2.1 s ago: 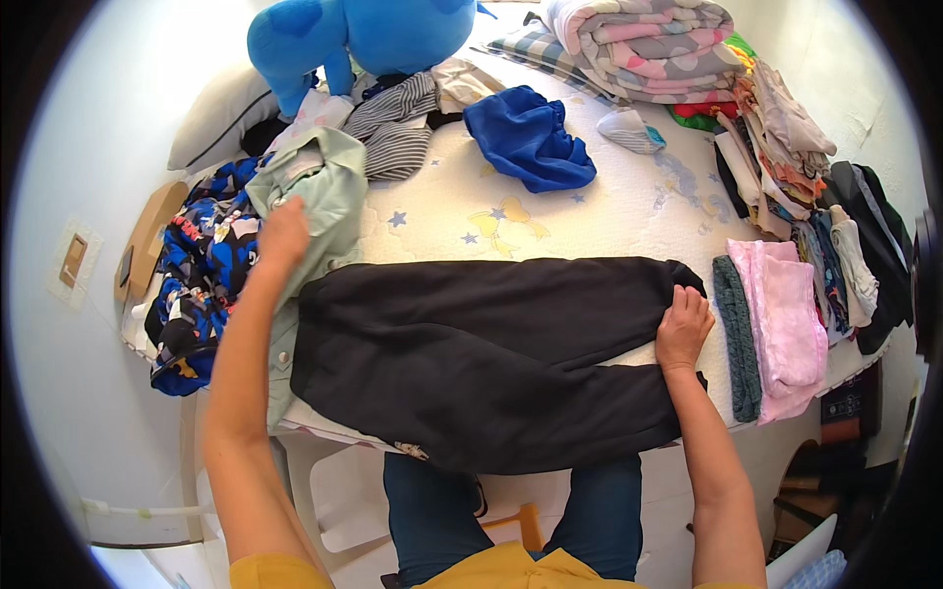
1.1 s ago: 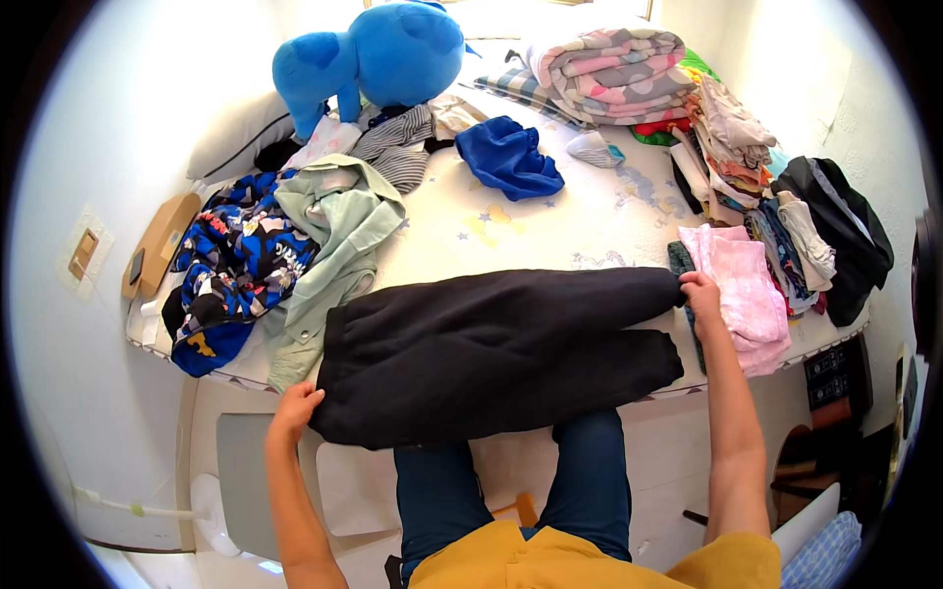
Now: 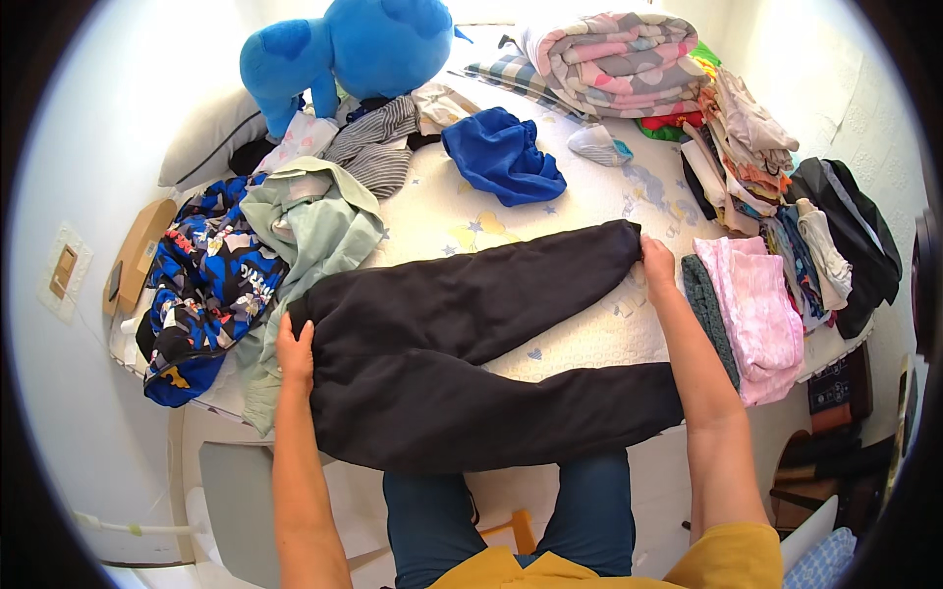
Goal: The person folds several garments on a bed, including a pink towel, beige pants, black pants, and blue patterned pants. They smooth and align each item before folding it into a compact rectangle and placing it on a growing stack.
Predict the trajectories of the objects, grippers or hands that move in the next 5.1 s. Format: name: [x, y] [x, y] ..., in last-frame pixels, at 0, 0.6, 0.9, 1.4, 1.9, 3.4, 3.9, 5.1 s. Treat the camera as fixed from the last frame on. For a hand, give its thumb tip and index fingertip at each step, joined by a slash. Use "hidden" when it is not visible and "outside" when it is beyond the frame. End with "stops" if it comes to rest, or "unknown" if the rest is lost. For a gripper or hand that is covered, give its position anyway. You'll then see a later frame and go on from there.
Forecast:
black pants with gold emblem: [457, 353] [460, 349] [452, 354] [466, 354] [451, 357] [436, 423] [457, 311] [490, 362]
left hand: [307, 322]/[296, 307] [307, 323]/[295, 315] [304, 326]/[294, 317] [312, 318]/[298, 307] [289, 388]/[281, 385] [264, 459]/[268, 442] [258, 314]/[256, 312] [301, 352]/[308, 364]
right hand: [638, 237]/[636, 239] [656, 251]/[654, 253] [623, 254]/[623, 239] [671, 340]/[676, 322] [668, 396]/[677, 389] [721, 474]/[716, 465] [697, 225]/[690, 229] [685, 329]/[688, 327]

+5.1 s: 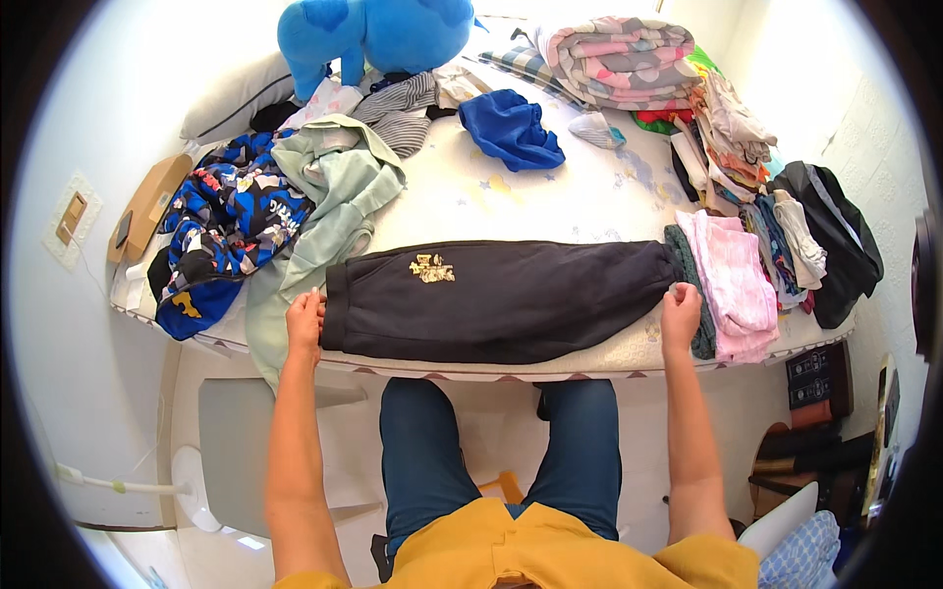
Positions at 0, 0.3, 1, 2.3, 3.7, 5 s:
black pants with gold emblem: [494, 299] [490, 298] [479, 305] [497, 318] [483, 318] [489, 320]
left hand: [318, 286]/[323, 298] [338, 297]/[336, 314] [324, 307]/[328, 304] [370, 386]/[371, 359] [323, 352]/[304, 350] [478, 396]/[488, 376]
right hand: [668, 289]/[671, 287] [544, 346]/[537, 338] [482, 355]/[477, 364] [487, 366]/[479, 385] [490, 384]/[484, 382] [649, 287]/[654, 296]

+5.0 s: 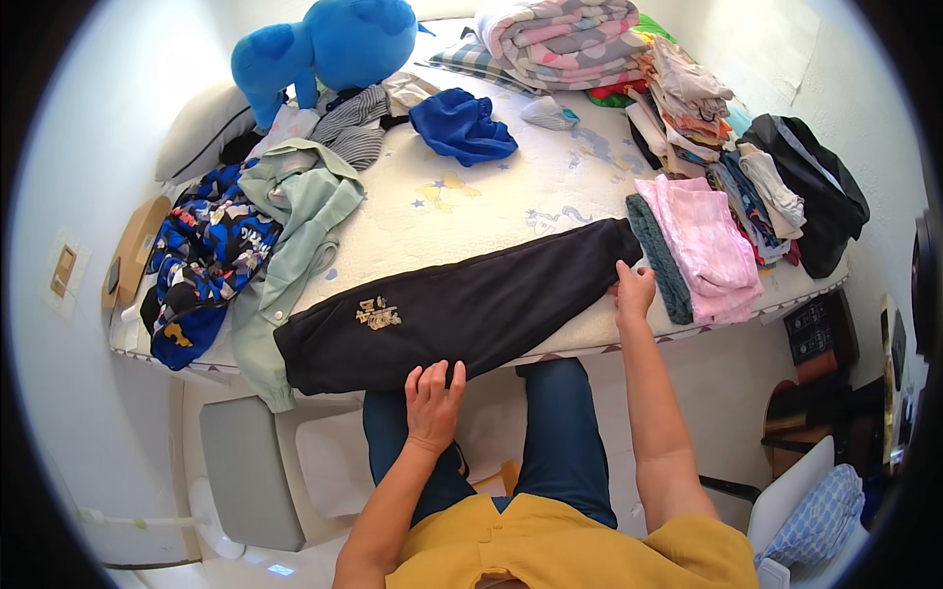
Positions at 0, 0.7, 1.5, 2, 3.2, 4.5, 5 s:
black pants with gold emblem: [457, 314] [509, 310] [436, 333] [440, 330] [461, 294] [462, 287] [460, 305]
left hand: [454, 387]/[459, 367] [490, 285]/[486, 276] [394, 338]/[359, 329] [375, 347]/[366, 332] [401, 268]/[387, 247] [380, 274]/[356, 260] [365, 313]/[352, 290]
right hand: [617, 260]/[624, 268] [681, 213]/[681, 216] [489, 319]/[484, 306] [481, 312]/[483, 281] [538, 258]/[548, 230] [533, 272]/[531, 269] [538, 315]/[543, 299]

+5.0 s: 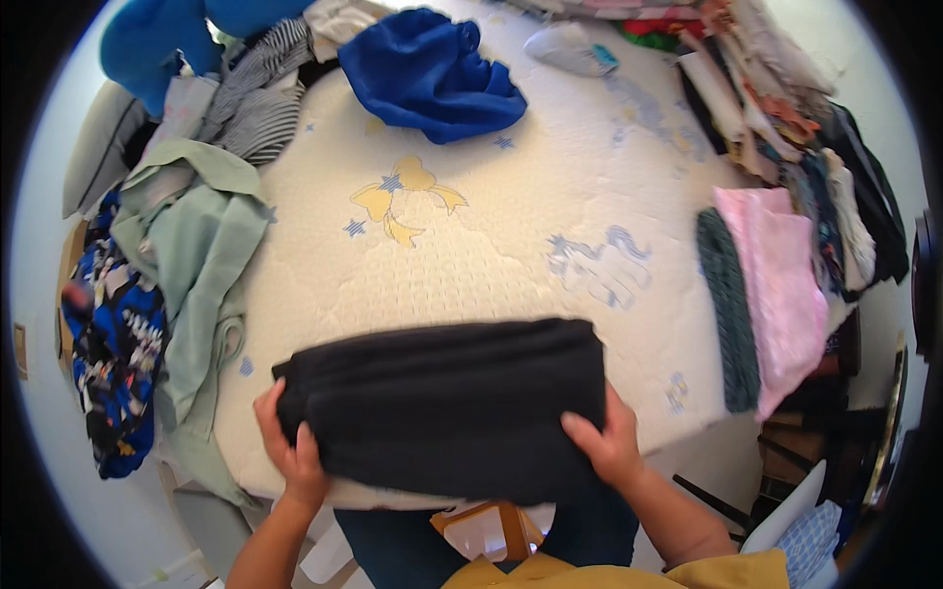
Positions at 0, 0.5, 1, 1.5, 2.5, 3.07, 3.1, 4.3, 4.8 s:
black pants with gold emblem: [445, 408] [448, 409] [841, 162] hidden [770, 14] [781, 23] [779, 24] [780, 39] [784, 44]
left hand: [306, 423]/[281, 381] [315, 412]/[295, 386] [429, 238]/[415, 213] [430, 257]/[415, 223] [422, 264]/[404, 227] stops
right hand: [565, 418]/[571, 377] [559, 410]/[553, 385] [850, 258]/[820, 234] unknown

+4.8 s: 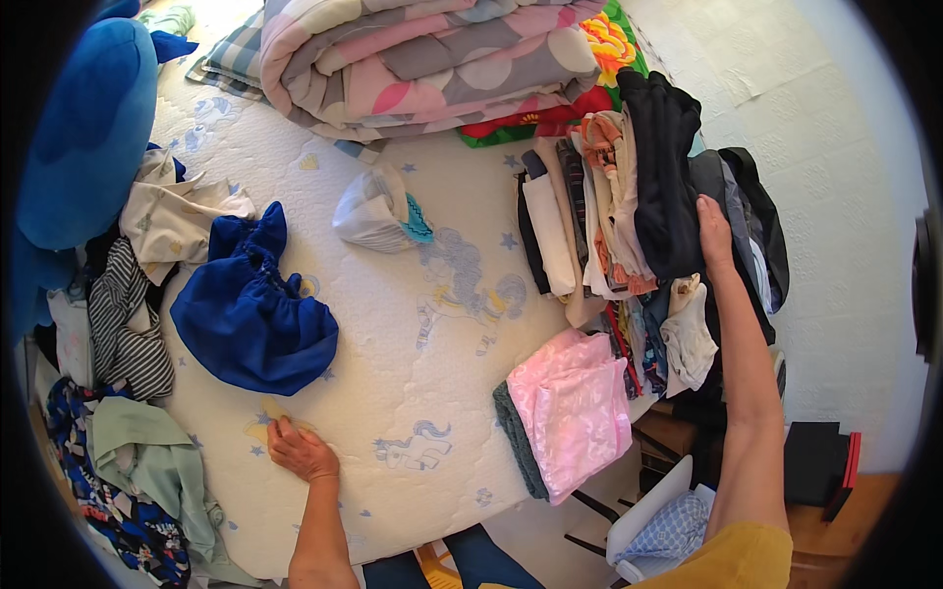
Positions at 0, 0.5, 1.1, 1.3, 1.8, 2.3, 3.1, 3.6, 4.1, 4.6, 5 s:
pale green jacket: [150, 464] [150, 464] [150, 464] [150, 464] [156, 477] [218, 544] stops
striped garment: [127, 321] [127, 321] [127, 321] [127, 321] [127, 321] [124, 325] [127, 386] stops
black garment with red lining: hidden hidden hidden [163, 282] [163, 282] [163, 282] [137, 276] [135, 280] [145, 475] [158, 472] [183, 459]
navy letter-patterned pants: hidden hidden hidden hidden [85, 275] [85, 275] [85, 275] [120, 353] [161, 413] [138, 380] [138, 364]
cream printed garment: [172, 215] [172, 215] [172, 215] [172, 215] [172, 215] [172, 215] [172, 215] [172, 215] [283, 466] [336, 478] [336, 478]
left hand: [300, 431]/[281, 416] [294, 428]/[277, 414] [307, 406]/[286, 393] [312, 409]/[291, 397] [121, 423]/[107, 412] [148, 335]/[129, 322] [141, 282]/[109, 259] [119, 320]/[111, 280] [86, 477]/[87, 458] [209, 467]/[204, 459] [118, 370]/[97, 360]
right hand: [700, 198]/[699, 192] [704, 294]/[710, 277] [451, 470]/[443, 451] [433, 463]/[428, 441] unknown

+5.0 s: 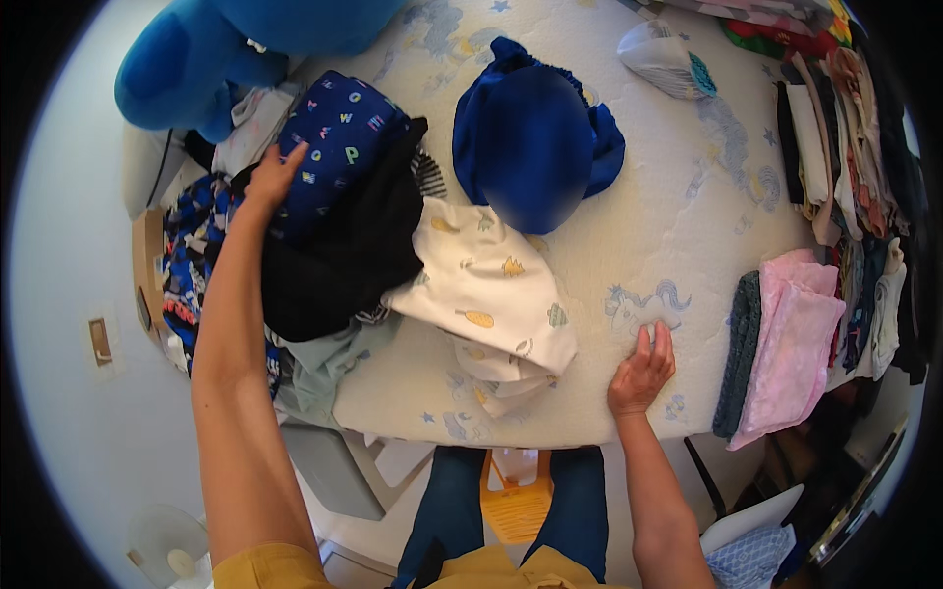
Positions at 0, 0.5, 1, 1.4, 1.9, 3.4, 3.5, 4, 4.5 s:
navy letter-patterned pants: [333, 147] [457, 293] [468, 303] [444, 317] stops
left hand: [306, 140]/[279, 132] [427, 343]/[398, 322] [430, 355]/[430, 348] [456, 424]/[455, 417] [440, 477]/[429, 480] [662, 352]/[652, 354] [660, 355]/[650, 356] [660, 350]/[652, 355] [597, 357]/[611, 358]
right hand: [635, 361]/[647, 330] [644, 352]/[650, 322] [645, 353]/[651, 328] [623, 393]/[626, 380] [594, 492]/[594, 492] unknown

